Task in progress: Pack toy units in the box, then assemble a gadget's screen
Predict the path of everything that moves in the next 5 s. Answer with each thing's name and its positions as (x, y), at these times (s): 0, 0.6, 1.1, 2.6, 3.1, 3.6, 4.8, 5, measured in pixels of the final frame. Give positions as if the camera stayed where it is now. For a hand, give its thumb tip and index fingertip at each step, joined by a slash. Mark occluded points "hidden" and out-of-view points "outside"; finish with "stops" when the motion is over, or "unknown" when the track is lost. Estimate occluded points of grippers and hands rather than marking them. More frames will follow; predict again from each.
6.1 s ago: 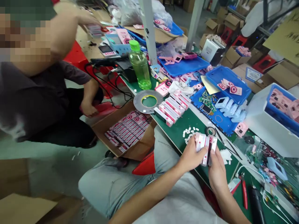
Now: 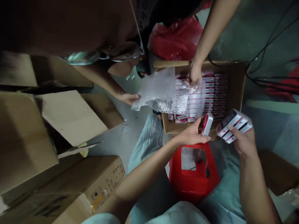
bunch of pink and white toy units: (234, 126) (219, 123) (216, 124) (214, 125) (214, 125) (213, 124) stops
left hand: (212, 140)/(210, 120) (221, 140)/(213, 114) (217, 137)/(210, 117) (218, 136)/(214, 125) (217, 136)/(213, 125) (219, 135)/(212, 122) (218, 133)/(211, 121) (217, 133)/(210, 119)
right hand: (226, 124)/(236, 114) (214, 127)/(221, 116) (212, 126)/(218, 117) (209, 127)/(215, 119) (209, 126)/(215, 119) (208, 125)/(214, 118) stops

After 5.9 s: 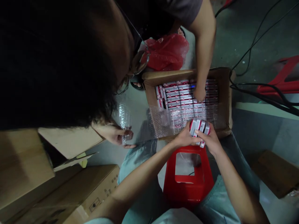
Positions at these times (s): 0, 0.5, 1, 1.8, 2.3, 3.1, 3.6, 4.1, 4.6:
right hand: (195, 131)/(202, 124) (195, 131)/(202, 124) (195, 131)/(202, 124) (196, 130)/(202, 124) (197, 129)/(202, 124) (211, 121)/(210, 124) (198, 126)/(205, 120) (196, 129)/(202, 121) (198, 128)/(203, 121)

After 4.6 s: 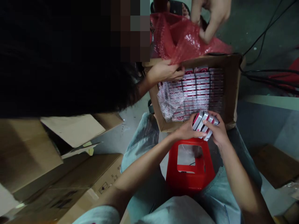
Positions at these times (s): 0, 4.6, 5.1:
right hand: (202, 120)/(207, 114) (211, 106)/(213, 106) (204, 125)/(202, 124)

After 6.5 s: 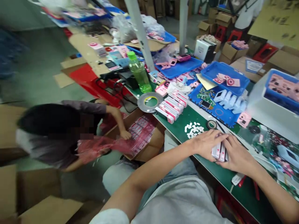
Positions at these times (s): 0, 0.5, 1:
stack of pink and white toy units: (220, 151) (215, 147) (183, 155)
left hand: (215, 159)/(227, 134) (210, 152)/(218, 130) (133, 153)/(130, 130)

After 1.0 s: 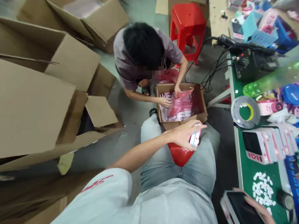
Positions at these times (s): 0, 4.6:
left hand: (195, 151)/(207, 127) (186, 118)/(185, 119)

